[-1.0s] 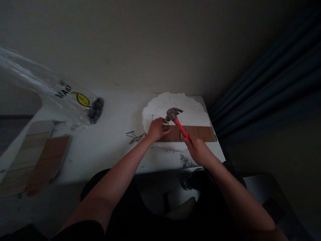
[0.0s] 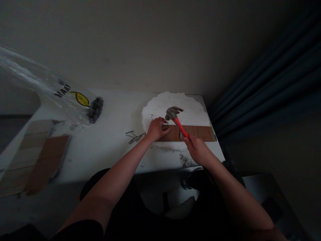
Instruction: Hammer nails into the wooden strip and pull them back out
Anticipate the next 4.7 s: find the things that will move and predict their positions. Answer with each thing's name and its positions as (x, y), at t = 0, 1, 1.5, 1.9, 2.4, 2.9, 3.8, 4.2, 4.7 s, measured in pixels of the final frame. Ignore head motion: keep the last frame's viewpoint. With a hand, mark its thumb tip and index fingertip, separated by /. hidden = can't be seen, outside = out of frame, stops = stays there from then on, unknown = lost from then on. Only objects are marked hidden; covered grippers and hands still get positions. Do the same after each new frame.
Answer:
left hand: (169, 129)/(166, 124) (169, 126)/(168, 125) (168, 125)/(167, 126) (168, 126)/(166, 125) (168, 126)/(167, 125) (168, 125)/(166, 125) (168, 126)/(166, 125) (166, 126)/(166, 121) (160, 124)/(164, 119)

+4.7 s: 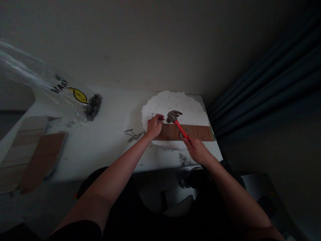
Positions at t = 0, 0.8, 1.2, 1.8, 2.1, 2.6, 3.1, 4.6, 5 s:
claw hammer with red and black handle: (185, 135) (183, 136) (182, 136) (183, 136) (183, 136) (191, 126) (188, 125) (189, 125) (189, 123)
left hand: (160, 123)/(163, 118) (160, 122)/(164, 118) (160, 122)/(165, 118) (160, 122)/(165, 119) (160, 122)/(164, 119) (149, 113)/(152, 111) (156, 128)/(153, 126) (168, 135)/(168, 125) (163, 129)/(165, 125)
right hand: (183, 140)/(181, 142) (182, 140)/(180, 141) (182, 140)/(180, 141) (182, 139)/(180, 139) (182, 140)/(180, 140) (189, 128)/(190, 130) (186, 126)/(189, 126) (186, 126)/(189, 126) (188, 122)/(188, 121)

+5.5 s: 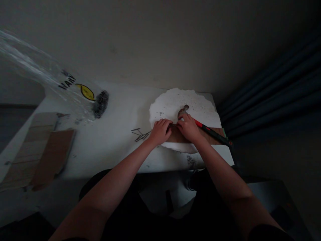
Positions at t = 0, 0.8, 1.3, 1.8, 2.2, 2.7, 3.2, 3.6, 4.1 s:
left hand: (170, 129)/(173, 124) (171, 130)/(173, 124) (171, 130)/(173, 124) (171, 130)/(173, 124) (171, 130)/(173, 124) (171, 131)/(173, 124) (176, 127)/(176, 125) (167, 121)/(168, 120) (164, 122)/(165, 119)
right hand: (178, 125)/(177, 126) (178, 126)/(176, 125) (178, 127)/(177, 127) (178, 125)/(175, 126) (179, 124)/(175, 124) (181, 120)/(178, 120) (180, 122)/(177, 123) (184, 119)/(182, 119) (177, 126)/(176, 127)

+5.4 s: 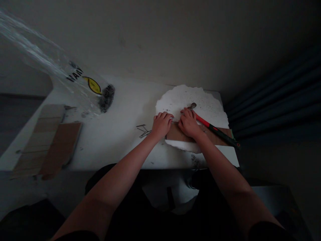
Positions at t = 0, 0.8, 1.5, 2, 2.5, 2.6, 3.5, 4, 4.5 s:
left hand: (172, 121)/(173, 118) (171, 120)/(173, 118) (171, 121)/(174, 119) (171, 121)/(173, 118) (178, 124)/(180, 122) (178, 123)/(180, 123) (170, 120)/(171, 120) stops
right hand: (180, 122)/(179, 121) (184, 125)/(182, 123) (183, 123)/(180, 122) (192, 112)/(190, 112) (180, 119)/(179, 121) (180, 118)/(180, 120) (181, 122)/(178, 123) (182, 123)/(179, 121) (181, 121)/(179, 120)

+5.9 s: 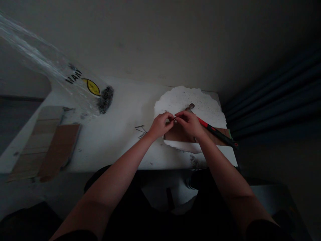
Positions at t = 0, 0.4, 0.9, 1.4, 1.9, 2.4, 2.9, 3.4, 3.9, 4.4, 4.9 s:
left hand: (172, 121)/(173, 120) (159, 113)/(161, 110) (165, 117)/(165, 117) (164, 120)/(163, 119) (164, 120)/(163, 120) (163, 119)/(163, 118) (150, 137)/(149, 138) (152, 144)/(151, 142) (166, 124)/(166, 120) (171, 130)/(171, 121) (171, 129)/(170, 119)
right hand: (177, 119)/(176, 118) (179, 117)/(179, 117) (180, 119)/(179, 120) (181, 118)/(180, 119) (180, 119)/(179, 120) (180, 119)/(179, 120) (179, 120)/(178, 122) (178, 124)/(177, 124) stops

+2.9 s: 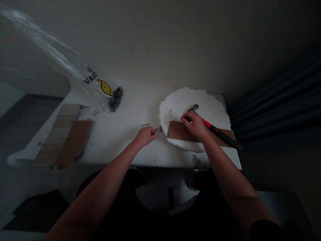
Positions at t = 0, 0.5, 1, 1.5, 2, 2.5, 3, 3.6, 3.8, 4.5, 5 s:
left hand: (155, 135)/(154, 135) (156, 141)/(155, 139) (170, 122)/(170, 119) (175, 129)/(175, 120) stops

